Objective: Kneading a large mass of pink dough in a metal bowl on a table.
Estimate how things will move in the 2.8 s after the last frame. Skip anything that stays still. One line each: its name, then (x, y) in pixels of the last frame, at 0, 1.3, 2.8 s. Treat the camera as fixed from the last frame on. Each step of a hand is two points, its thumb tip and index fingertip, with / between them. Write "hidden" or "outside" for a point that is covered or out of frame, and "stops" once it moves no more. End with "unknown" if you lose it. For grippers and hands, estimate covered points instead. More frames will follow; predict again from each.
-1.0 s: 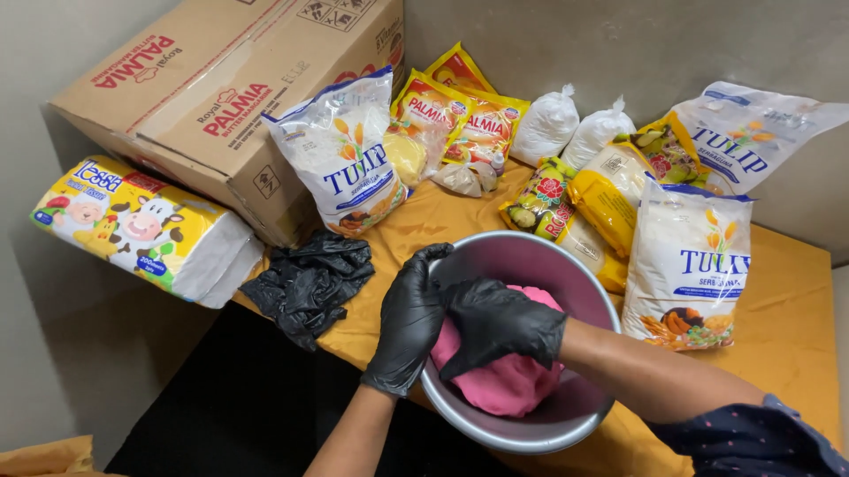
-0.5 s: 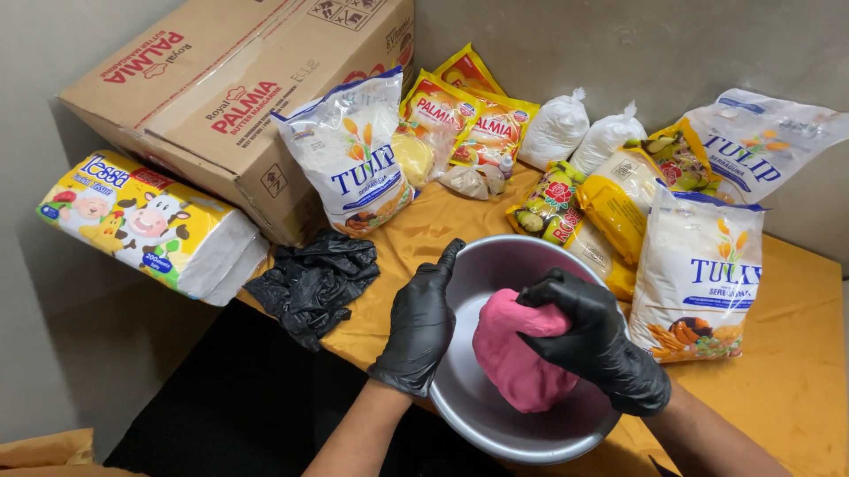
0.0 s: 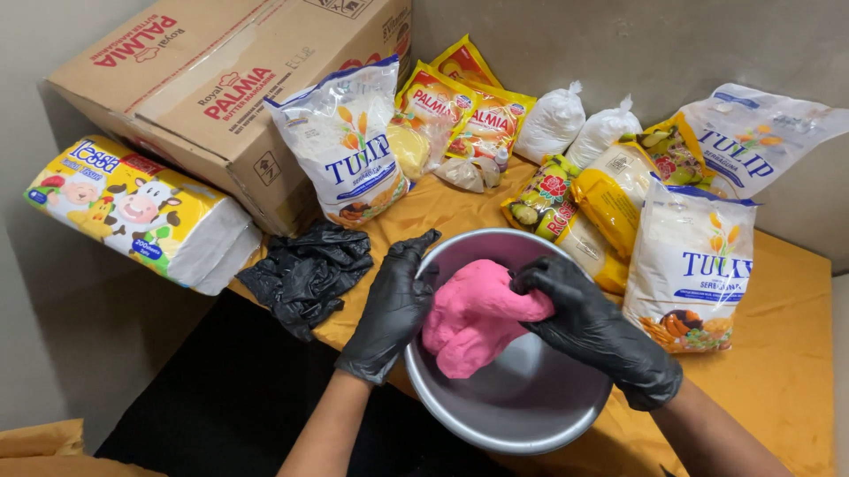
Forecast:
pink dough: (478, 315) (483, 330) (519, 329)
left hand: (429, 271)/(437, 231) (503, 381)/(490, 352) (511, 347)/(497, 343)
right hand: (518, 313)/(519, 291) (510, 296)/(492, 297) (562, 357)/(534, 326)

